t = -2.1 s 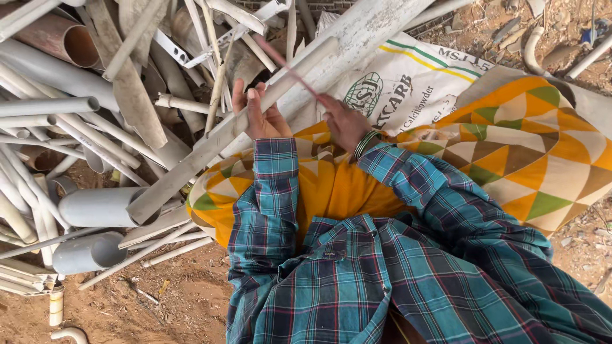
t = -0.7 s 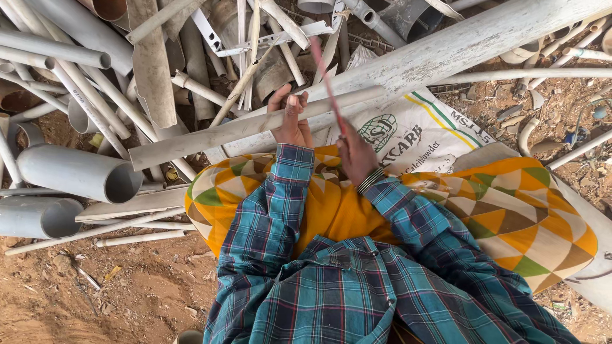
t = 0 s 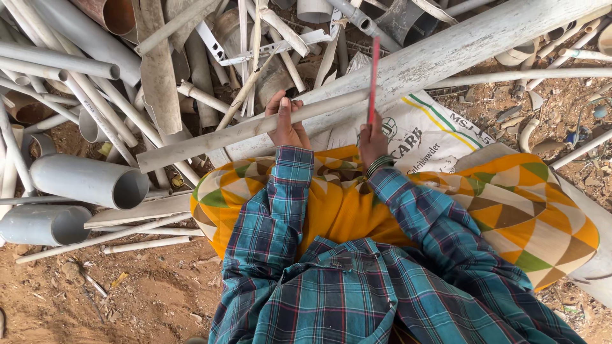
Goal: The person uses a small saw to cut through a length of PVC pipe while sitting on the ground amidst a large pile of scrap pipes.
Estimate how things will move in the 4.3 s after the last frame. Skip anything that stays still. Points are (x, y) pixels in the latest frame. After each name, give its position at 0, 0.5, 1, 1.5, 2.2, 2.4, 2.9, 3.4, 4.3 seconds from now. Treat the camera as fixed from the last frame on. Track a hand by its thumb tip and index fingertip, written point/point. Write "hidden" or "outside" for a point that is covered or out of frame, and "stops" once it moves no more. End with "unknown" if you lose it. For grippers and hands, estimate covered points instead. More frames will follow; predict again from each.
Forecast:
narrow gray PVC pipe: (256, 128) (258, 124) (258, 117) (262, 121) (265, 116) (264, 115) (268, 119) (263, 123) (262, 122)
red hacksaw blade: (373, 84) (324, 94) (306, 98) (366, 72) (335, 80) (325, 77) (327, 79) (393, 103) (401, 100)
right hand: (357, 127)/(366, 111) (345, 129)/(350, 108) (339, 131)/(340, 111) (355, 122)/(359, 111) (342, 122)/(345, 110) (337, 128)/(344, 116) (337, 127)/(342, 122) (396, 143)/(403, 137) (416, 130)/(419, 129)

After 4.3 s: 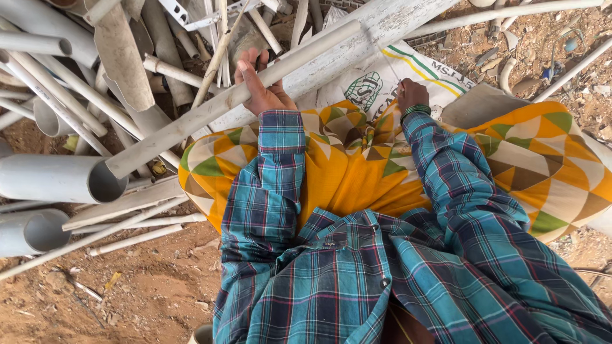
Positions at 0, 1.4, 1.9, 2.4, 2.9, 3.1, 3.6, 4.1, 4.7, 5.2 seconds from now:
narrow gray PVC pipe: (233, 97) (233, 91) (246, 87) (247, 82) (242, 74) stops
red hacksaw blade: (382, 55) (307, 64) (325, 34) (308, 43) (317, 31) (362, 21) (335, 25) (296, 45) (376, 24) (345, 23)
left hand: (241, 66)/(242, 55) (287, 78)/(269, 62) (278, 65)/(264, 57) (279, 53)/(274, 45) (281, 49)/(276, 38) (279, 49)/(273, 39) (281, 47)/(275, 36) (273, 48)/(268, 40) (261, 47)/(257, 43) (271, 52)/(256, 34)
right hand: (401, 86)/(404, 85) (327, 101)/(334, 90) (330, 88)/(334, 79) (333, 89)/(336, 81) (342, 83)/(344, 76) (349, 77)/(353, 73) (344, 72)/(347, 71) (332, 84)/(332, 76) (356, 73)/(356, 77) (340, 77)/(347, 67)

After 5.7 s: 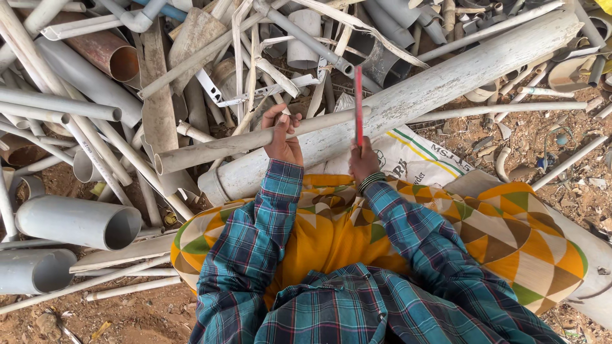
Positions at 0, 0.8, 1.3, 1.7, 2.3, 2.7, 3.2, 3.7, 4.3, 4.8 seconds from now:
narrow gray PVC pipe: (264, 138) (269, 139) (267, 137) (266, 134) (266, 134) (273, 138) (267, 131) (270, 127) (261, 117) (260, 127)
red hacksaw blade: (359, 106) (368, 107) (379, 111) (378, 110) (334, 111) (345, 107) (319, 117) (335, 116) (370, 112) (356, 111)
left hand: (286, 117)/(283, 108) (291, 120)/(289, 114) (287, 118)/(284, 113) (284, 116)/(281, 111) (285, 116)/(281, 110) (306, 122)/(309, 118) (301, 117)/(299, 110) (305, 113)/(303, 105) (293, 105)/(282, 90) (284, 109)/(287, 107)
right hand: (349, 151)/(349, 147) (353, 146)/(355, 148) (356, 150)/(357, 149) (354, 148)/(356, 148) (336, 152)/(338, 148) (342, 153)/(341, 150) (336, 155)/(341, 148) (347, 156)/(344, 156) (354, 150)/(353, 153) (348, 149)/(349, 151)

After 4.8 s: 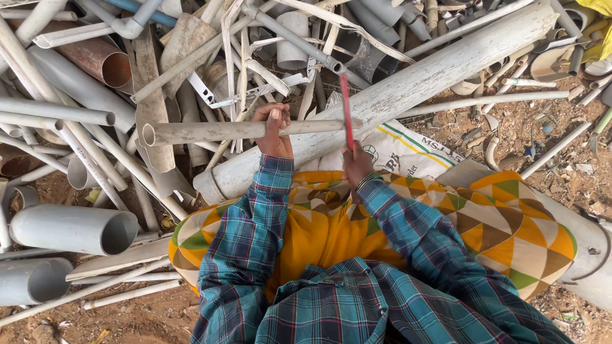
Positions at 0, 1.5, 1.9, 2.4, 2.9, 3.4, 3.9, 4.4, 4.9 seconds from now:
narrow gray PVC pipe: (252, 129) (253, 139) (250, 142) (243, 145) (243, 143) (243, 140) (247, 146) stops
red hacksaw blade: (347, 111) (335, 109) (319, 108) (345, 108) (352, 111) (353, 115) (346, 119) (320, 119) (301, 123)
left hand: (275, 111)/(278, 108) (280, 119)/(277, 116) (292, 124)/(289, 118) (288, 127)/(284, 120) (287, 126)/(284, 121) (291, 124)/(287, 120) (292, 125)/(289, 121) (290, 124)/(288, 119) (295, 125)/(293, 120)
right hand: (341, 148)/(342, 150) (338, 148)/(343, 140) (334, 148)/(334, 143) (340, 148)/(344, 144) (343, 148)/(343, 150) (338, 152)/(337, 153) (338, 152)/(338, 150) (333, 155)/(333, 152) (329, 158)/(330, 152)

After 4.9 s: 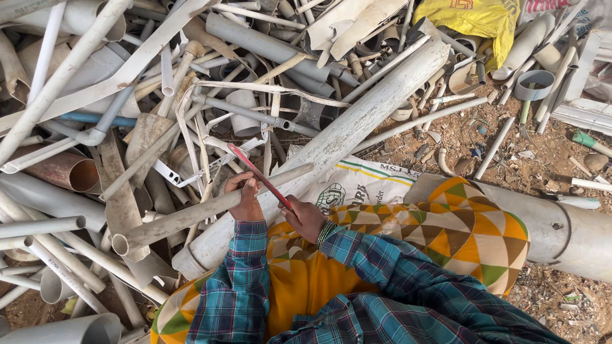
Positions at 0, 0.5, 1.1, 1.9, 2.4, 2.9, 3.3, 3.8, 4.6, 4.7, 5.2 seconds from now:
red hacksaw blade: (260, 177) (287, 163) (309, 161) (313, 163) (313, 160) (300, 161) (310, 161) (297, 165) (315, 163) (300, 161) (281, 162)
left hand: (252, 181)/(250, 177) (240, 181)/(236, 177) (258, 179)/(249, 168) (254, 179)/(226, 161) (256, 179)/(219, 158) (256, 182)/(219, 159) (256, 180)/(218, 161) (258, 182)/(221, 161) (252, 178)/(220, 158) (254, 179)/(221, 156) (247, 175)/(214, 158)
right hand: (294, 201)/(294, 196) (302, 195)/(306, 190) (309, 197)/(312, 193) (311, 196)/(316, 196) (309, 192)/(313, 191) (302, 195)/(303, 195) (307, 193)/(310, 193) (302, 198)/(302, 196) (307, 195)/(311, 196) (301, 196)/(303, 195) (297, 196)/(297, 191)

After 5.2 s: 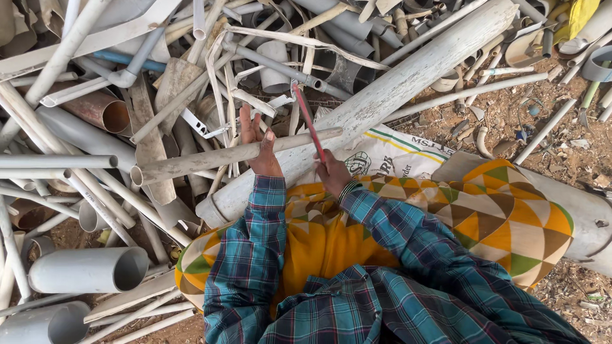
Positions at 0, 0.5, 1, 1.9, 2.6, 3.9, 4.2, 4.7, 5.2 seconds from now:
narrow gray PVC pipe: (236, 154) (232, 150) (233, 153) (250, 151) (247, 150) (246, 153) (246, 146) (251, 150) (248, 154)
red hacksaw blade: (309, 123) (286, 134) (293, 136) (306, 116) (339, 112) (325, 125) (302, 123) (326, 121) (328, 121)
left hand: (274, 131)/(242, 110) (262, 129)/(236, 113) (253, 136)/(233, 125) (293, 147)/(270, 100) (292, 145)/(269, 100) (271, 133)/(268, 122) (281, 132)/(279, 121) (279, 129)/(279, 118) (277, 135)/(275, 122)
right hand: (321, 160)/(322, 155) (317, 160)/(319, 154) (317, 163)/(320, 158) (325, 151)/(327, 149) (338, 144)/(340, 146) (328, 158)/(327, 161) (320, 159)/(317, 157) (329, 154)/(328, 156) (330, 154)/(328, 157)

